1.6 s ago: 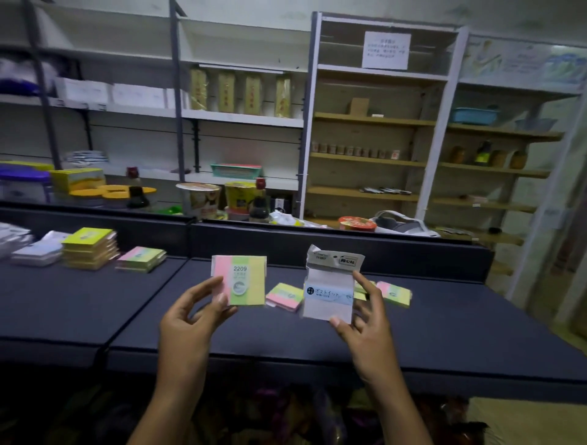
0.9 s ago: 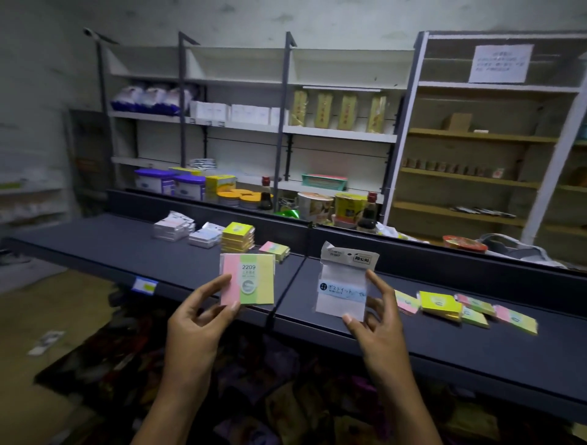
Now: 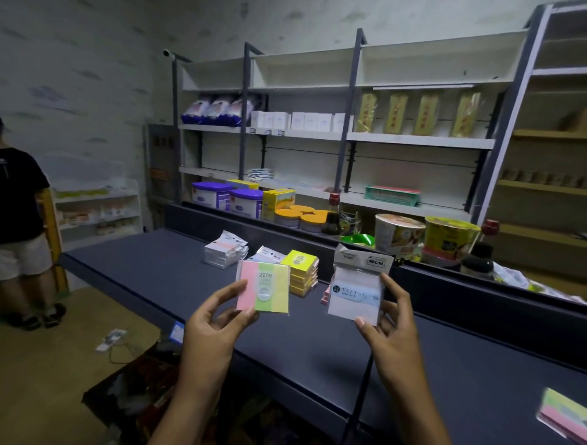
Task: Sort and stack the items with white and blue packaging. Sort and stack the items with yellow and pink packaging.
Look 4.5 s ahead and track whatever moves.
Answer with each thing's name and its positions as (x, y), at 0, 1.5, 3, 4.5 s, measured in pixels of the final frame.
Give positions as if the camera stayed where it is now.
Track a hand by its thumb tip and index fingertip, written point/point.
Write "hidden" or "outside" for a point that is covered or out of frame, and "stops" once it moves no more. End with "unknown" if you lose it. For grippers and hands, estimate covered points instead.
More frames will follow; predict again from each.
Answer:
pink, green and yellow sticky note pack: (263, 287) (345, 286) stops
white sticky note pack with blue label: (358, 286) (342, 246) (227, 237) (238, 252)
left hand: (258, 312)/(247, 282) (335, 287)/(336, 276) (216, 247)/(216, 241) (435, 404)/(433, 376)
right hand: (357, 320)/(378, 275) (380, 302)/(407, 264) (255, 258)/(266, 252) outside

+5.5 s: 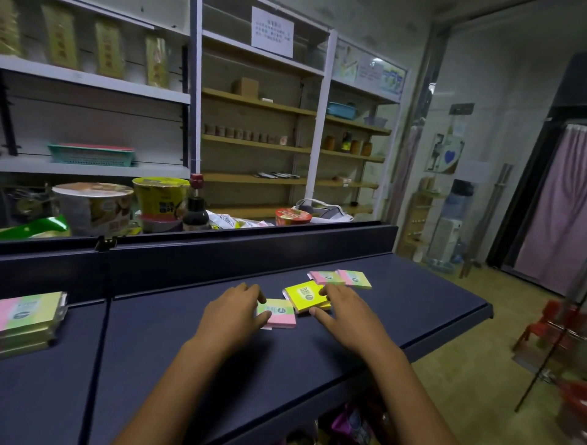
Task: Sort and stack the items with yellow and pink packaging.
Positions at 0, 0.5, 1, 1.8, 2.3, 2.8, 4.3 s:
pink, green and yellow sticky note pack: (276, 312) (278, 312) (277, 299) (267, 274) (255, 269) (254, 272) outside
yellow sticky note pack: (306, 295) (306, 295) (306, 295) (306, 295) (306, 295) (307, 293) (186, 377)
left hand: (272, 305)/(266, 293) (291, 309)/(269, 286) (288, 312)/(273, 276) (272, 289)/(262, 260) (247, 277)/(241, 259) (245, 274)/(238, 257) outside
right hand: (312, 305)/(320, 290) (309, 281)/(312, 273) (312, 274)/(312, 266) (312, 273)/(311, 265) (312, 287)/(310, 269) (312, 307)/(305, 275) (191, 413)/(216, 325)

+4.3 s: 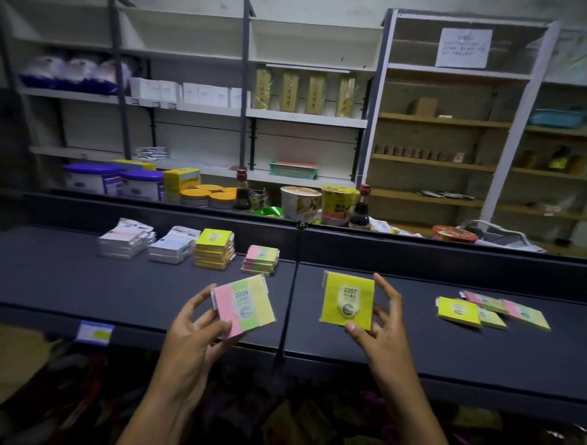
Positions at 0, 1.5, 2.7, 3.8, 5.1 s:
pink, green and yellow sticky note pack: (243, 306) (159, 233) (168, 218) (264, 250) (263, 250)
yellow sticky note pack: (348, 300) (213, 225) (214, 233) stops
left hand: (233, 322)/(222, 286) (139, 237)/(137, 220) (149, 219)/(148, 205) (254, 244)/(257, 236) (430, 337)/(425, 321)
right hand: (346, 324)/(371, 276) (213, 241)/(233, 210) (223, 236)/(235, 224) (295, 247)/(305, 239) (491, 362)/(507, 347)

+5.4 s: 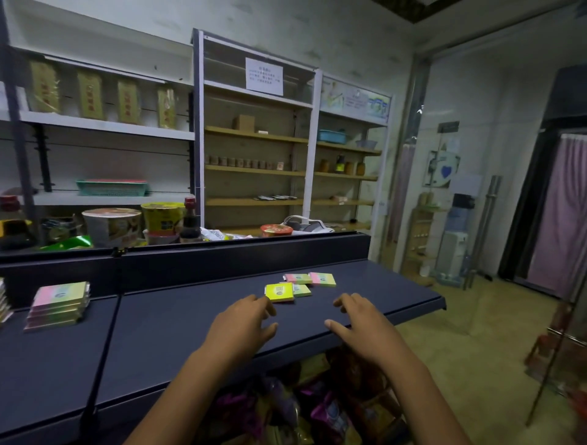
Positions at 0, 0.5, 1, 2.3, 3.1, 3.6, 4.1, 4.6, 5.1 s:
yellow sticky note pack: (279, 292) (279, 292) (279, 292) (269, 257) (270, 257) (257, 259) (190, 301) (18, 380) outside
pink, green and yellow sticky note pack: (297, 278) (297, 278) (297, 278) (297, 278) (297, 275) (294, 271) (259, 290) (189, 329) (113, 331)
left hand: (280, 317)/(277, 304) (277, 299)/(274, 290) (278, 282)/(274, 277) (273, 274)/(259, 247) (274, 273)/(261, 244) (261, 277)/(246, 244) (199, 322)/(166, 281) (38, 414)/outside outside
right hand: (324, 316)/(333, 301) (315, 296)/(321, 283) (309, 277)/(314, 268) (301, 274)/(302, 267) (301, 282)/(300, 269) (295, 287)/(301, 261) (261, 309)/(272, 273) (185, 360)/(206, 305) (102, 365)/(130, 302)

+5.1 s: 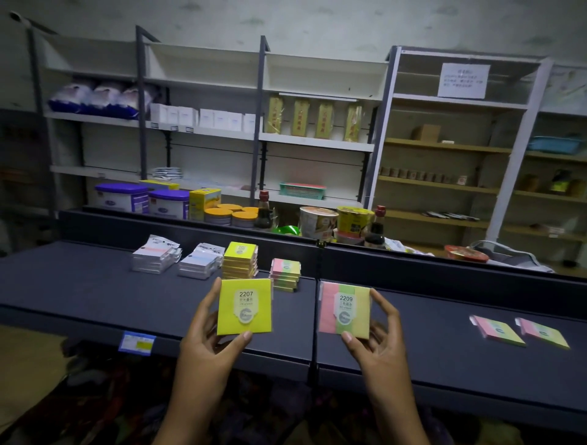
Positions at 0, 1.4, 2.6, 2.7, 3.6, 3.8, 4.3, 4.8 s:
yellow sticky note pack: (245, 306) (226, 237) (239, 245) stops
pink, green and yellow sticky note pack: (345, 309) (288, 262) stops
left hand: (251, 337)/(228, 280) (226, 254)/(216, 222) (239, 248)/(229, 228) (239, 248)/(229, 230) (346, 289)/(345, 273) (395, 311)/(390, 292) (495, 350)/(483, 325) (502, 336)/(493, 318)
right hand: (341, 334)/(367, 291) (288, 265)/(291, 253) (266, 247)/(275, 234) (267, 247)/(276, 235) (386, 293)/(401, 278) (445, 320)/(461, 302) (559, 373)/(576, 350) (558, 353)/(573, 338)

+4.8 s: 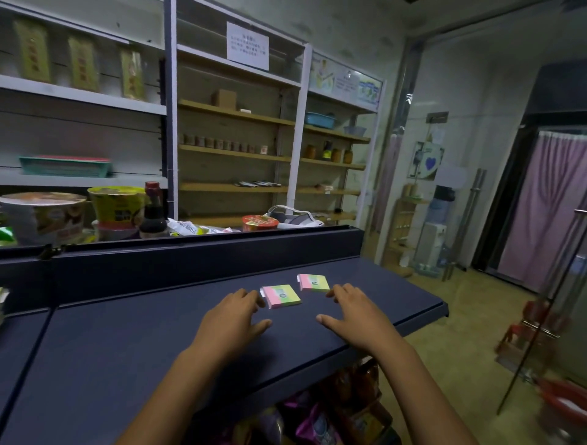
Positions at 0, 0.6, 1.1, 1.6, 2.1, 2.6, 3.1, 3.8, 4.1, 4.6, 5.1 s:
pink, green and yellow sticky note pack: (280, 295) (280, 295) (276, 297) (267, 276) (266, 261) (264, 261) (251, 272) (81, 361) outside outside outside
pink, green and yellow sticky note pack: (314, 283) (314, 283) (314, 283) (314, 283) (313, 281) (316, 280) (310, 281) (229, 334) (153, 392) (18, 391) (14, 325)
left hand: (273, 314)/(266, 296) (289, 291)/(280, 278) (297, 299)/(271, 282) (282, 290)/(268, 259) (280, 276)/(265, 243) (279, 277)/(263, 242) (271, 290)/(249, 252) (85, 423)/(15, 367) outside outside outside
right hand: (315, 311)/(326, 290) (321, 283)/(325, 268) (313, 280)/(316, 267) (314, 279)/(315, 267) (317, 286)/(318, 271) (319, 291)/(323, 274) (314, 298)/(320, 262) (236, 368)/(242, 321) (159, 444)/(165, 378) (27, 442)/(24, 373) (21, 365)/(19, 308)

